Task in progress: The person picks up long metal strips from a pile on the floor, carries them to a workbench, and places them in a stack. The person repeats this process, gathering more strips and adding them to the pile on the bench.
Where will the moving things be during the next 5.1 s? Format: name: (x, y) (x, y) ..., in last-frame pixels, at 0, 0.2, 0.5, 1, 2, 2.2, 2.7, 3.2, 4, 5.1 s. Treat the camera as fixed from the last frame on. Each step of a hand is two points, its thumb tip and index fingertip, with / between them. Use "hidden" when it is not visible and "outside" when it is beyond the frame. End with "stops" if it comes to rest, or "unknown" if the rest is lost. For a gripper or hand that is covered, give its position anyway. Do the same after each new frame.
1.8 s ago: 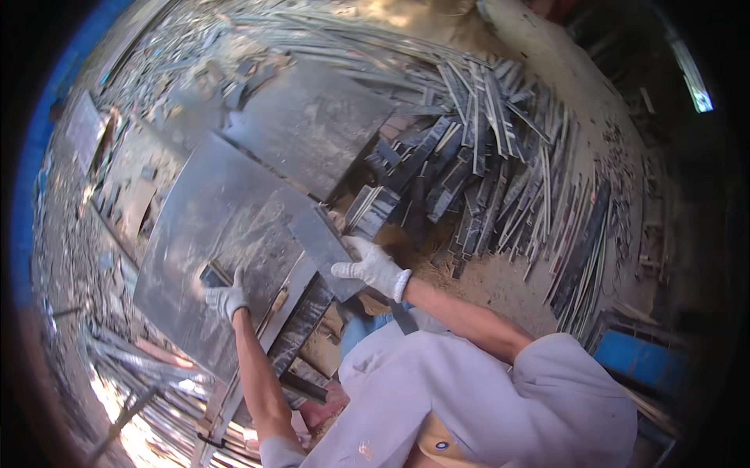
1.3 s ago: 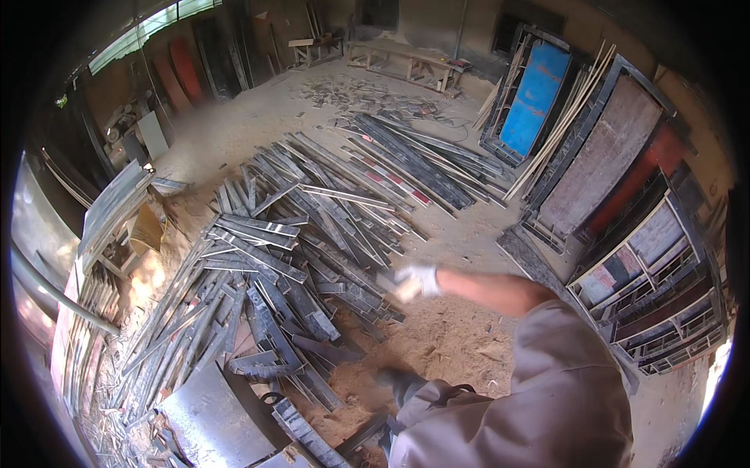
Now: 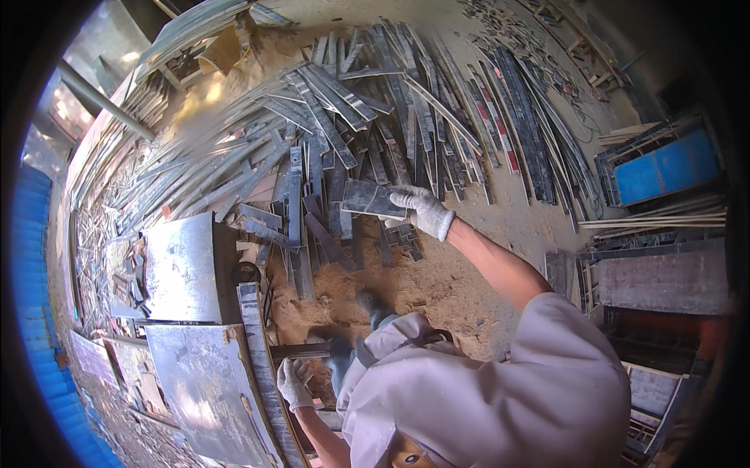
stack of short dark plywood offcuts: (374, 200) (398, 243) hidden hidden hidden hidden hidden hidden hidden hidden
bundle of long dark plywood strips: (267, 386) (267, 386) (267, 386) (249, 396) (366, 369) (410, 323) (536, 137) (559, 64) outside outside
left hand: (285, 359)/(287, 355) (295, 371)/(296, 368) (300, 415)/(307, 410) (301, 447)/(305, 424) (256, 466)/(243, 436) (256, 422)/(241, 374) (411, 121)/(430, 107) (514, 39)/(518, 46) outside outside
right hand: (392, 196)/(384, 192) (403, 226)/(408, 232) (453, 51)/(443, 48) (240, 258)/(255, 247) (435, 258)/(430, 263) (488, 241)/(478, 247) (577, 206)/(569, 210) (589, 156)/(584, 161) (547, 33)/(544, 39) outside

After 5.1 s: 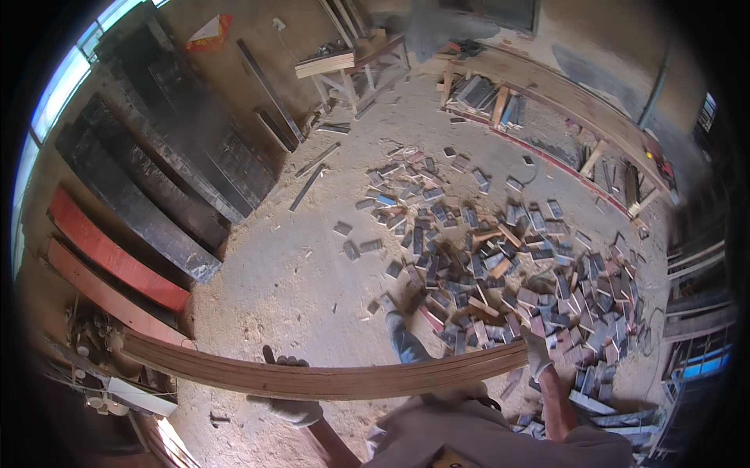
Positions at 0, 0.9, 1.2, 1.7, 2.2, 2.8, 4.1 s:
bundle of long dark plywood strips: (328, 383) (303, 94) (308, 55) (322, 3) (313, 11) (309, 24) hidden
left hand: (245, 400)/(263, 351) (269, 74)/(283, 73) (296, 33)/(299, 36) outside (317, 10)/(316, 12) (316, 23)/(309, 29) (400, 126)/(402, 128)
right hand: (521, 327)/(514, 339) (425, 111)/(420, 122) (417, 77)/(413, 86) (421, 55)/(422, 62) (412, 53)/(412, 56) (408, 71)/(409, 72) (343, 113)/(346, 112)

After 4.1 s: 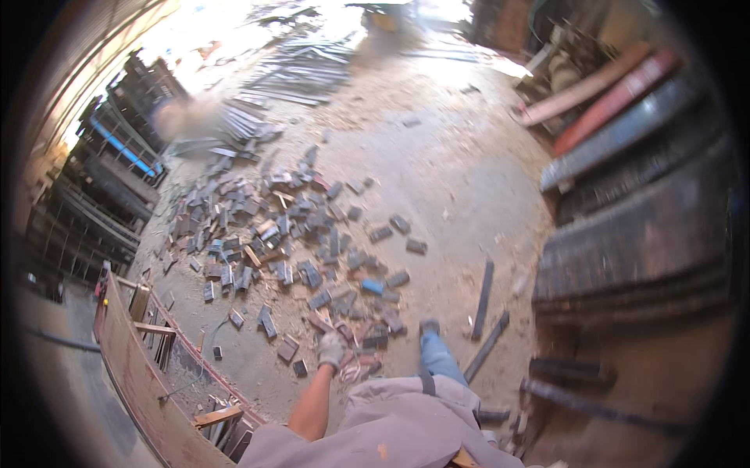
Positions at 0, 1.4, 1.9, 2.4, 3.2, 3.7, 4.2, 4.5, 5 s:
left hand: (342, 334)/(341, 337) (315, 167)/(316, 173) (260, 97)/(261, 95) (265, 109)/(267, 112) (223, 98)/(223, 101) (217, 85)/(218, 85) (219, 78)/(219, 81) (222, 75)/(222, 78) (231, 51)/(232, 51)
right hand: (467, 428)/(462, 431) (360, 88)/(360, 92) (347, 101)/(352, 103) (287, 63)/(287, 64) (249, 68)/(251, 70) (248, 74)/(252, 75) (244, 58)/(244, 60) (243, 48)/(243, 50) (254, 38)/(257, 39)

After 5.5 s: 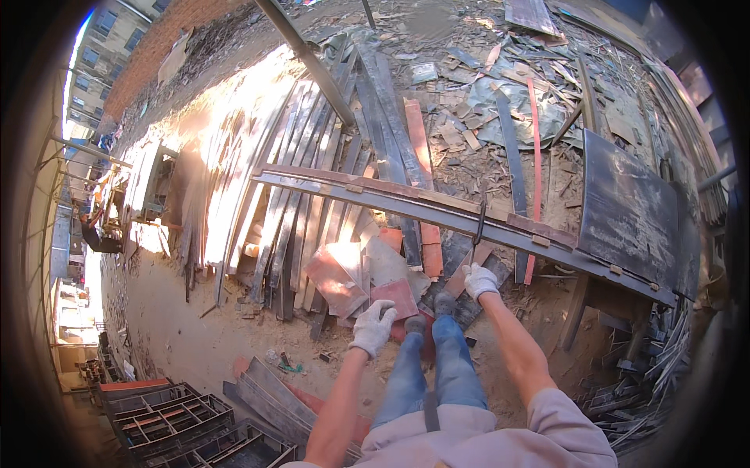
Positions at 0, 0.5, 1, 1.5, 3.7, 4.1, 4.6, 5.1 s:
black metal C-clamp: (480, 220) (471, 252) (470, 260) (464, 254) hidden (588, 331) (637, 368) (649, 353)
L-shaped wooden stop block: (466, 206) (466, 206) (466, 206) (477, 226) hidden hidden (643, 341) (597, 274)
dark sliding saw table with long fence: (629, 213) (629, 213) (624, 235) (617, 237) (636, 241) stops
left hand: (393, 312)/(390, 305) (477, 246)/(470, 219) (471, 255)/(466, 232) (460, 247)/(455, 228) (563, 328)/(571, 312) (578, 310)/(577, 286) (600, 338)/(593, 320) (563, 283)/(547, 264)
right hand: (464, 266)/(471, 272) (447, 291)/(455, 300) (450, 295)/(434, 301) (425, 292)/(437, 292) (487, 305)/(486, 304) (544, 337)/(548, 325) (583, 385)/(586, 378) (603, 382)/(599, 382)

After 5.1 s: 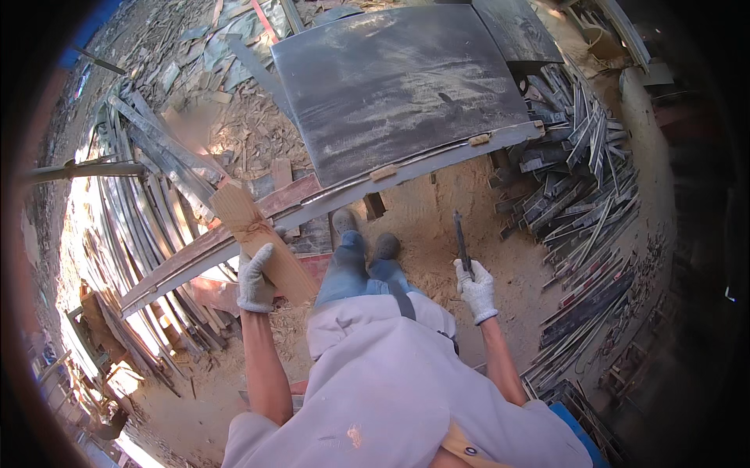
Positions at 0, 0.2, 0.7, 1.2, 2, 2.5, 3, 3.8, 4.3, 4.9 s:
black metal C-clamp: (462, 246) (358, 231) (263, 272) (303, 245) (291, 267) (266, 278) (311, 230) (458, 214) (398, 122) (404, 128)
L-shaped wooden stop block: (262, 243) (272, 239) (223, 287) (278, 269) (264, 298) (236, 306) (267, 240) (351, 174) (356, 167) (356, 165)
dark sliding saw table with long fence: (398, 91) (398, 91) (397, 88) (398, 101) (399, 101) (393, 97) (392, 109) stops
left hand: (271, 249)/(266, 224) (257, 241)/(283, 212) (207, 290)/(214, 273) (250, 271)/(259, 258) (236, 308)/(248, 286) (216, 308)/(228, 291) (254, 237)/(267, 223) (343, 189)/(339, 168) (345, 181)/(342, 167) (344, 180)/(342, 165)
right hand: (457, 265)/(455, 264) (383, 243)/(384, 231) (297, 155)/(309, 171) (542, 109)/(553, 113) (283, 188)/(286, 198) (438, 143)/(457, 125) (359, 250)/(357, 204) (454, 241)/(460, 219) (399, 158)/(426, 135) (401, 156)/(423, 143)

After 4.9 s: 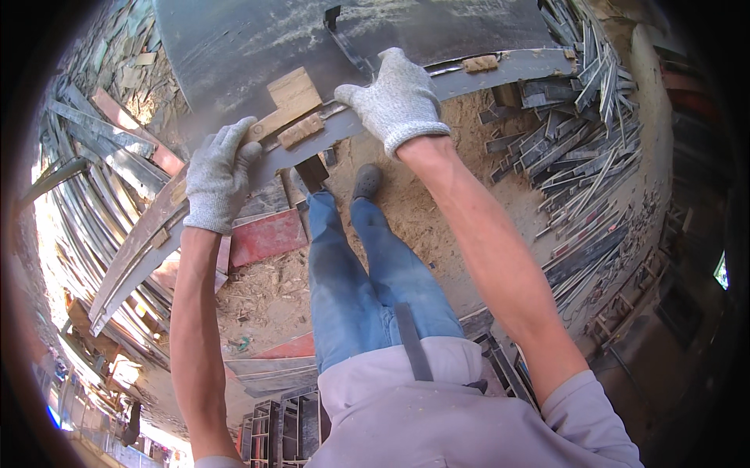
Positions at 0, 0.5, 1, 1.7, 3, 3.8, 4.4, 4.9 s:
black metal C-clamp: (349, 47) (348, 41) (285, 165) (249, 184) (240, 182) stops
L-shaped wooden stop block: (279, 113) (282, 116) (279, 125) (274, 128) (275, 122) stops
left hand: (254, 145)/(251, 120) (260, 145)/(255, 121) (254, 145)/(239, 111) (211, 151)/(210, 134) (215, 153)/(216, 155) (217, 152)/(220, 158) (219, 150)/(220, 155) (225, 153)/(222, 155)
right hand: (345, 92)/(386, 69) (361, 80)/(379, 79) (305, 185)/(287, 216) (276, 197)/(276, 217) (300, 228)/(289, 230) (299, 245)/(281, 254) (290, 241)/(285, 247) (285, 262)/(303, 227)

